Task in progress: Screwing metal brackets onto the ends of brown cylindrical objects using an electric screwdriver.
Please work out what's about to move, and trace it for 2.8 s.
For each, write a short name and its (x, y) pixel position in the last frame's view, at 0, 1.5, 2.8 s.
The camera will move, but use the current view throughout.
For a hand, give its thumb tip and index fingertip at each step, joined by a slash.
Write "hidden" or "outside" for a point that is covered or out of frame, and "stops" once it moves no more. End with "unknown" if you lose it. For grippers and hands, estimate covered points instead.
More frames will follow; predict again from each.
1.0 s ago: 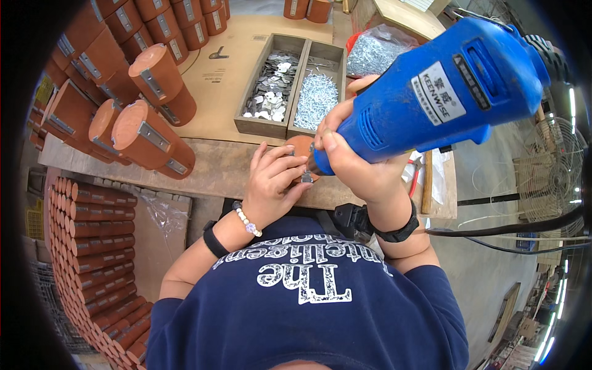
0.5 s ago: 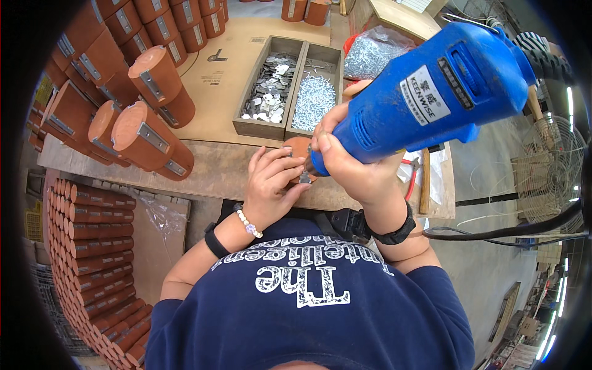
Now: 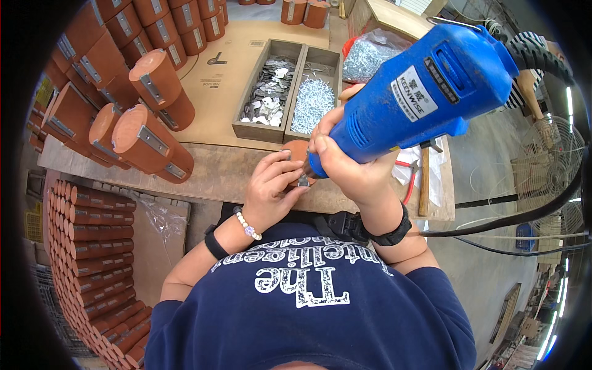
blue electric screwdriver: (412, 100) (451, 153) hidden
left hand: (302, 188)/(301, 172) (304, 191)/(290, 149) (299, 192)/(278, 148)
right hand: (317, 137)/(343, 95) (433, 153)/(446, 118) unknown

